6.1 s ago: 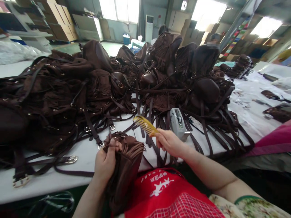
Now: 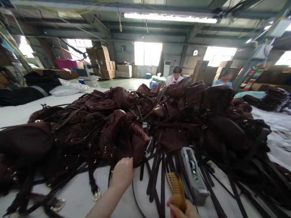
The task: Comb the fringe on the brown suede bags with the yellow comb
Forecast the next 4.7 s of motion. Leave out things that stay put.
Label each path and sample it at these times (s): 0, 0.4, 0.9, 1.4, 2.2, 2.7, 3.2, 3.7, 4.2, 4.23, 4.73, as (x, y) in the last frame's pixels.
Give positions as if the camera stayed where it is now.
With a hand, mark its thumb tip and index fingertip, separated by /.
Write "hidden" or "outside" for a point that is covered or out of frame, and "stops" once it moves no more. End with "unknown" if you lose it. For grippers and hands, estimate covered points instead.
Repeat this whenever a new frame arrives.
yellow wide-tooth comb: hidden (166, 171) (153, 174) (153, 175) (130, 188) (140, 191) (149, 187) (143, 193) (135, 191) (139, 186) (128, 207)
brown suede fringed bag: (133, 145) (130, 188) (130, 182) (138, 184) (132, 179) (132, 186) (131, 183) (132, 184) (129, 184) (130, 183) (143, 170)
left hand: (130, 166)/(133, 165) outside (138, 196)/(139, 198) (129, 182)/(129, 177) outside/(136, 216) (121, 187)/(131, 180) (114, 163)/(112, 156) outside/(124, 212) outside outside/(118, 213) (149, 169)/(151, 177)

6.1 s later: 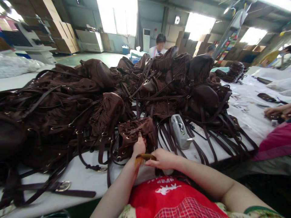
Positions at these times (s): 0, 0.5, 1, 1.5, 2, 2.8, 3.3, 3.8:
yellow wide-tooth comb: (145, 158) (152, 134) (141, 144) (146, 161) (158, 128) (143, 134) (142, 150) (150, 139)
brown suede fringed bag: (138, 134) (137, 134) (137, 135) (136, 135) (134, 135) (133, 138) (138, 134) (137, 135)
right hand: (146, 164)/(153, 164) (154, 136)/(157, 143) (144, 147)/(150, 146) (151, 174)/(156, 176) (154, 137)/(155, 131) (142, 146)/(140, 140) (140, 170)/(138, 161) (155, 142)/(155, 145)

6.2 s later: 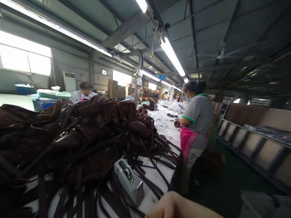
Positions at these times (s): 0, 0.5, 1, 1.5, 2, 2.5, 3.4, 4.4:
yellow wide-tooth comb: hidden outside outside outside outside (91, 210) outside outside

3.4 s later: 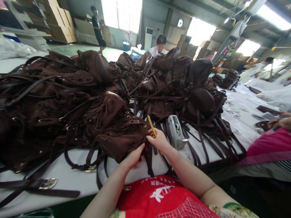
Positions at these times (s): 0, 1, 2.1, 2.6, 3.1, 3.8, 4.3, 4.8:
yellow wide-tooth comb: (152, 128) (148, 136) (153, 154) (144, 155) (147, 136) (141, 153) (135, 136) (133, 175)
brown suede fringed bag: (124, 138) (123, 135) (117, 137) (115, 133) (113, 130) (115, 129) (114, 130) (112, 132)
left hand: (147, 143)/(146, 143) (145, 137)/(148, 135) (140, 128)/(146, 131) unknown
right hand: (147, 136)/(148, 134) (152, 138)/(155, 136) (154, 162)/(160, 162) (146, 163)/(153, 163) (150, 140)/(152, 142) (143, 158)/(151, 156) (136, 141)/(141, 135) (136, 178)/(147, 167)

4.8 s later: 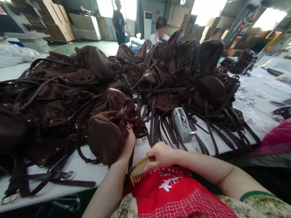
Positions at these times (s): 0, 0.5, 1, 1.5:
yellow wide-tooth comb: (141, 169) (136, 128) (138, 149) (142, 152)
brown suede fringed bag: (117, 129) (115, 131) (116, 131) (112, 132)
right hand: (144, 172)/(154, 161) (140, 130)/(147, 127) (140, 153)/(148, 144) (143, 163)/(151, 159)

